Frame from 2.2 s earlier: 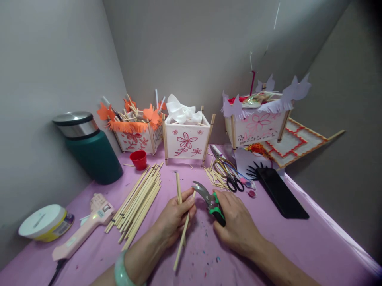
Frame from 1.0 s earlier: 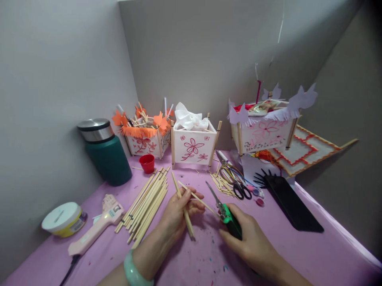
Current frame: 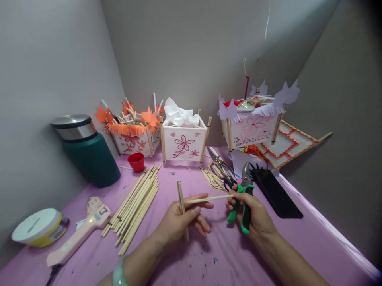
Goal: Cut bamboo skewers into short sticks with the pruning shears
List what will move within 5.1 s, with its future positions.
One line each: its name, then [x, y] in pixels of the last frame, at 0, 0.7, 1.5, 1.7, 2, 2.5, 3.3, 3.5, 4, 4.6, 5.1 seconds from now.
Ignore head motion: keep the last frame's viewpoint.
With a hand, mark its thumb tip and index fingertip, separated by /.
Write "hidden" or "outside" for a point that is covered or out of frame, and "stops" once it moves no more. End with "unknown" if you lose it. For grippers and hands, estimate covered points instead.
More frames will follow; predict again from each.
green and black pruning shears: [244, 193] [233, 194] [228, 197] [225, 200] [222, 200] [214, 206] [212, 204] [211, 204] [211, 204] [210, 204] [213, 201]
single bamboo skewer: [209, 199] [190, 222] [179, 211] [179, 211] [178, 213] [180, 222] [180, 224] [180, 223] [180, 224] [182, 226] [185, 225]
left hand: [204, 207]/[208, 196] [205, 207]/[211, 202] [190, 198]/[189, 200] [190, 199]/[188, 199] [189, 200]/[189, 198] [196, 197]/[199, 193] [196, 198]/[198, 201] [195, 197]/[198, 195] [196, 196]/[197, 191] [199, 197]/[198, 191] [199, 198]/[199, 192]
right hand: [232, 192]/[235, 188] [223, 200]/[220, 190] [221, 202]/[216, 191] [220, 207]/[214, 191] [213, 213]/[213, 190] [214, 217]/[212, 195] [217, 220]/[211, 203] [217, 219]/[211, 204] [216, 218]/[210, 202] [212, 219]/[210, 192] [215, 214]/[213, 205]

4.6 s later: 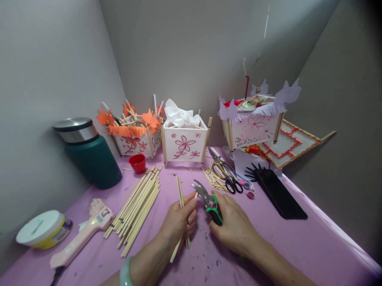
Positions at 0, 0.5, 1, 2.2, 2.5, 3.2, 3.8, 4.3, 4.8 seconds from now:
left hand: [200, 199]/[199, 192] [200, 199]/[201, 193] [197, 196]/[200, 201] [195, 199]/[199, 194] [196, 198]/[198, 201] [195, 198]/[199, 191] [196, 198]/[200, 192] [195, 198]/[200, 192] [196, 199]/[201, 197]
right hand: [214, 221]/[211, 193] [217, 215]/[215, 206] [218, 217]/[211, 194] [216, 218]/[211, 203] [216, 221]/[211, 196] [216, 217]/[211, 193] [216, 218]/[211, 200] [216, 214]/[212, 202] [216, 220]/[211, 197]

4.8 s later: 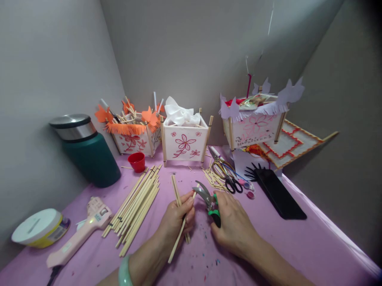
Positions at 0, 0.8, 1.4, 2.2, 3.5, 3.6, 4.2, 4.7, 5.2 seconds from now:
green and black pruning shears: [213, 207] [213, 206] [214, 207] [213, 205] [235, 200] [235, 197] [239, 195] stops
single bamboo skewer: [182, 228] [181, 227] [181, 227] [183, 224] [182, 217] [182, 217] [186, 218] [187, 217] [189, 224]
left hand: [196, 199]/[201, 197] [196, 199]/[200, 194] [196, 200]/[201, 192] [195, 198]/[198, 196] [193, 194]/[196, 191] [194, 194]/[197, 194] [188, 194]/[190, 193] [189, 197]/[190, 192] [187, 195]/[194, 192]
right hand: [216, 220]/[211, 196] [216, 219]/[211, 195] [217, 220]/[211, 203] [215, 215]/[212, 202] [223, 206]/[222, 186] [226, 205]/[224, 184] [239, 198]/[223, 182] stops

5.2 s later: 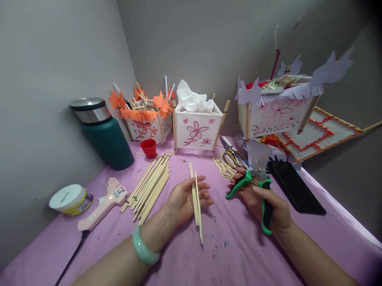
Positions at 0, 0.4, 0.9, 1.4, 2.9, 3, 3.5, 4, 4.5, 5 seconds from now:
green and black pruning shears: [255, 183] [254, 182] [254, 181] [256, 183] [224, 198] stops
single bamboo skewer: [199, 207] [194, 207] [189, 207] [189, 207] hidden hidden hidden hidden hidden hidden
pair of bamboo skewers: [194, 194] [184, 169] [191, 177] stops
single bamboo skewer: hidden hidden hidden hidden [188, 216] [185, 222] [193, 222] [193, 222] [191, 223] [195, 227]
single bamboo skewer: hidden hidden hidden hidden [189, 220] [190, 214] [193, 213] stops
left hand: [198, 180]/[205, 178] [190, 185]/[191, 177] [164, 182]/[163, 182] [163, 183]/[163, 183] [208, 185]/[205, 197] [208, 184]/[205, 200] [214, 186]/[209, 199] [214, 186]/[209, 194] [212, 184]/[206, 192] [216, 187]/[210, 197]
right hand: [253, 184]/[238, 169] [253, 185]/[242, 167] [253, 185]/[243, 168] [251, 188]/[243, 168] [224, 208]/[221, 185] [223, 209]/[220, 186] [224, 211]/[220, 189] [226, 214]/[221, 194] [224, 211]/[220, 197] [223, 212]/[220, 190]

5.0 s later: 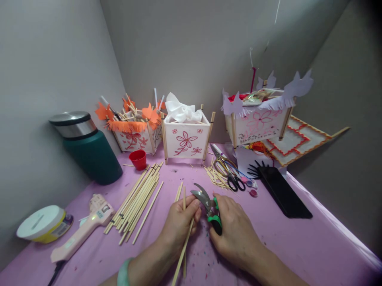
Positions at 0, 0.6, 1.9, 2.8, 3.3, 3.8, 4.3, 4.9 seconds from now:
green and black pruning shears: [213, 211] [218, 203] [215, 210] [216, 210] [216, 209] [217, 210] [217, 210] [221, 207]
single bamboo skewer: [185, 245] [186, 236] [184, 242] [185, 242] [182, 241] [184, 239] [185, 238] [188, 236]
single bamboo skewer: [184, 231] [183, 229] [183, 228] [183, 228] [182, 231] [182, 230] [182, 228] [182, 216]
left hand: [205, 200]/[201, 210] [201, 197]/[202, 191] [201, 197]/[200, 206] [203, 198]/[199, 212] [200, 196]/[202, 195] [200, 198]/[202, 196] [200, 196]/[202, 199] [196, 193]/[197, 188]
right hand: [215, 225]/[211, 201] [218, 216]/[212, 198] [217, 223]/[211, 201] [219, 224]/[213, 208] [218, 221]/[212, 202] [220, 224]/[217, 216] [219, 222]/[214, 207] [218, 218]/[220, 214]

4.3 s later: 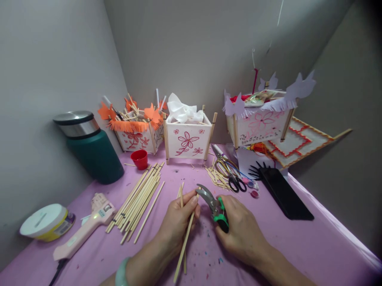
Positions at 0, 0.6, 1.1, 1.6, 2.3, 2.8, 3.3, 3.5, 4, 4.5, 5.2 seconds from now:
green and black pruning shears: [218, 211] [222, 207] [230, 210] [239, 203] [249, 190] [241, 199] [237, 204] [231, 210] [249, 194] [230, 199] [223, 204]
single bamboo skewer: [186, 238] [190, 236] [198, 203] [205, 196] [199, 188] [203, 193] [211, 225] [207, 233] [199, 216] [195, 216] [194, 225]
single bamboo skewer: [183, 228] [183, 216] [179, 218] [183, 218] [180, 221] [187, 226] [194, 228] [195, 229] [190, 227] stops
left hand: [202, 196]/[204, 199] [198, 193]/[198, 189] [186, 185]/[186, 193] [191, 186]/[193, 192] [182, 187]/[184, 186] [195, 193]/[197, 192] [210, 204]/[217, 210] [218, 214]/[215, 210] [209, 213]/[216, 204] [205, 201]/[210, 199] [206, 201]/[209, 196]
right hand: [220, 223]/[215, 207] [219, 219]/[221, 214] [221, 221]/[217, 211] [226, 204]/[226, 198] [245, 194]/[232, 184] [234, 211]/[225, 189] [232, 219]/[221, 195] [223, 227]/[215, 204] [238, 205]/[231, 182] [226, 208]/[225, 188] [219, 215]/[221, 190]

